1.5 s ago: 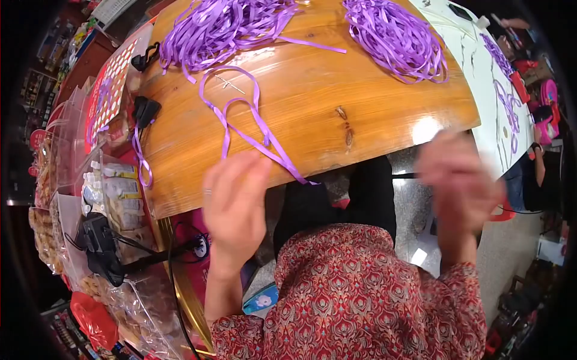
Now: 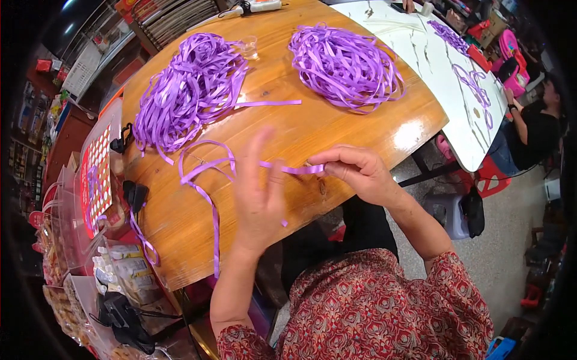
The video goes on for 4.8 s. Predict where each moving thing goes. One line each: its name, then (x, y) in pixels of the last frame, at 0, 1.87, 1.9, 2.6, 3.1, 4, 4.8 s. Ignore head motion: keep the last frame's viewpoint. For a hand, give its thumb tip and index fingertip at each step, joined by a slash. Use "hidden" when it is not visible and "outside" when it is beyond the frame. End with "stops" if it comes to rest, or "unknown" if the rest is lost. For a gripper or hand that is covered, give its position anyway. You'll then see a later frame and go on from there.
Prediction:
long knotted purple ribbon: (203, 169) (229, 179) (230, 178) (205, 191) (191, 195) (197, 193) (204, 192)
thin metal threading tool: (201, 167) (201, 167) (201, 167) (201, 167) (197, 166) (208, 173) (215, 177)
left hand: (276, 161)/(263, 134) (190, 189)/(198, 184) (197, 190)/(205, 185) (212, 218)/(214, 211) (191, 222)/(189, 213) (182, 222)/(179, 216) (158, 239)/(153, 230)
right hand: (325, 169)/(314, 162) (281, 177)/(273, 170) (283, 177)/(274, 168) (233, 183)/(226, 174) (208, 176)/(213, 168) (226, 169)/(234, 164) (240, 173)/(244, 163)

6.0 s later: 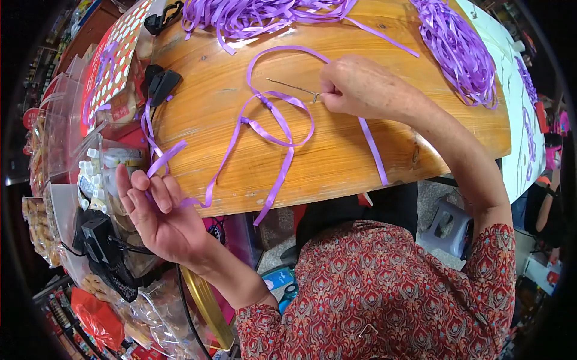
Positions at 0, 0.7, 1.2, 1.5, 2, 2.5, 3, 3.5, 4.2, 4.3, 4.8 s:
long knotted purple ribbon: (263, 99) (264, 97) (254, 99) (254, 104) (252, 105) (253, 101) (255, 101) stops
thin metal threading tool: (296, 88) (282, 87) (293, 84) (301, 83) stops
left hand: (128, 196)/(121, 164) (122, 236)/(120, 191) (222, 163)/(217, 153) (235, 155)/(232, 147) (235, 156)/(228, 144) (239, 153)/(233, 137) (244, 153)/(237, 135) (250, 155)/(243, 136) (272, 165)/(259, 149) (274, 166)/(260, 150) (280, 180)/(275, 170)
right hand: (335, 93)/(341, 92) (303, 85)/(314, 85) (267, 136)/(267, 122) (264, 132)/(260, 120) (263, 138)/(264, 128) (265, 140)/(264, 130) (265, 141)/(264, 131) (267, 142)/(267, 132) (280, 150)/(273, 144) (282, 156)/(275, 148) (299, 181)/(281, 165)

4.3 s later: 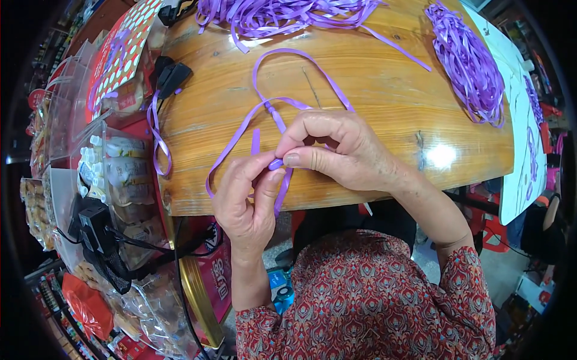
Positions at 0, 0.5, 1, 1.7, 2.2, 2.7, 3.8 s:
long knotted purple ribbon: (269, 106) (271, 104) (278, 107) (285, 111) (284, 108) (282, 109) (278, 111)
thin metal threading tool: (313, 91) (313, 91) (313, 91) (313, 91) (313, 91) (313, 91) (332, 99)
left hand: (280, 170)/(269, 153) (286, 185)/(281, 174) (292, 189)/(303, 192) (287, 199)/(320, 197) (326, 197)/(318, 177) (300, 175)/(289, 159) (301, 161)/(293, 147)
right hand: (290, 160)/(284, 152) (305, 187)/(290, 170) (316, 205)/(310, 183) (353, 168)/(346, 151) (342, 152)/(331, 143) (320, 107)/(332, 96) (360, 107)/(367, 101)

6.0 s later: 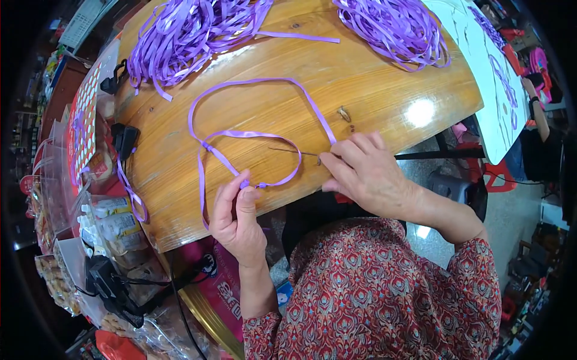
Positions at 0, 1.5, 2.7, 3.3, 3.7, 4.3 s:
long knotted purple ribbon: (206, 147) (219, 146) (339, 134) (409, 124) (441, 116) (442, 142)
thin metal threading tool: (296, 152) hidden (439, 102) (493, 93) (522, 90) (516, 68)
left hand: (248, 187)/(242, 175) (277, 179)/(273, 165) (294, 126)/(292, 125) (220, 50)/(238, 31) (435, 71)/(429, 67) (456, 117)/(447, 99)
right hand: (337, 184)/(329, 161) (361, 181)/(355, 166) (408, 116)/(399, 102) (493, 84)/(488, 68) (488, 79)/(486, 53) (461, 116)/(475, 100)

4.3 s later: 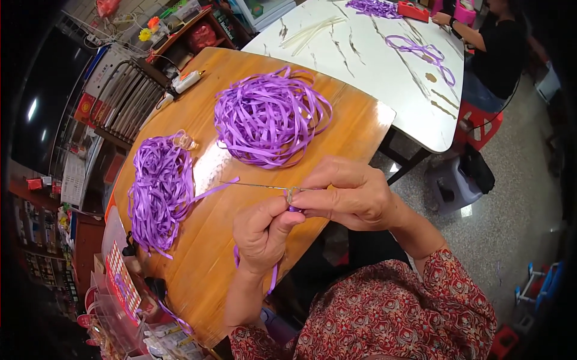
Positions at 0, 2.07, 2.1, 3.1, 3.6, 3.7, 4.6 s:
long knotted purple ribbon: (278, 261) (284, 225) (282, 228) (319, 211) (292, 230) (297, 231) (278, 237)
thin metal threading tool: (261, 186) (265, 138) (269, 137) (343, 199) (371, 223) (364, 233) (344, 236)
left hand: (304, 216)/(294, 203) (265, 181)/(263, 175) (258, 178)/(256, 173) (271, 183)/(283, 180) (312, 230)/(316, 227) (334, 243)/(333, 235) (318, 255)/(321, 252)
right hand: (307, 213)/(299, 202) (296, 168)/(288, 153) (296, 162)/(288, 147) (384, 133)/(371, 111) (392, 236)/(386, 220) (385, 241)/(374, 229) (362, 240)/(357, 239)

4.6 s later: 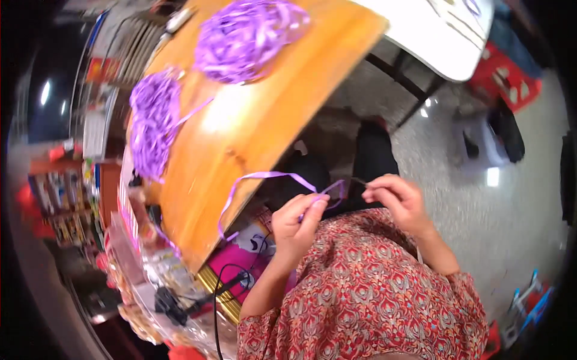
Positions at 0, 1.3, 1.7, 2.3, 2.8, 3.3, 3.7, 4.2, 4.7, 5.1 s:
long knotted purple ribbon: (270, 175) (208, 229) (202, 231) (200, 232) (198, 234) (191, 255) (211, 250) (159, 257) (169, 242) (196, 237)
thin metal threading tool: (355, 181) (161, 223) (160, 217) (158, 213) (160, 213) (162, 193) (157, 194) (131, 202) hidden hidden
short looped purple ribbon: (166, 238) (166, 238) (166, 238) (166, 238) (166, 238) (166, 238) (161, 235) (141, 227) (149, 180) (143, 182)
left hand: (319, 201)/(324, 198) (191, 240)/(190, 234) (195, 235)/(192, 231) (197, 234)/(193, 231) (195, 234)/(189, 232) (153, 248)/(152, 249) (156, 231)/(159, 233) (129, 222)/(131, 218) (133, 189)/(130, 185) (153, 198)/(154, 196)
right hand: (379, 190)/(371, 188) (171, 215)/(163, 219) (167, 215)/(164, 212) (166, 208)/(164, 208) (169, 209)/(167, 206) (170, 187)/(167, 185) (168, 189)/(163, 188) (146, 208)/(141, 206) (154, 181)/(155, 178) (125, 178)/(127, 177)

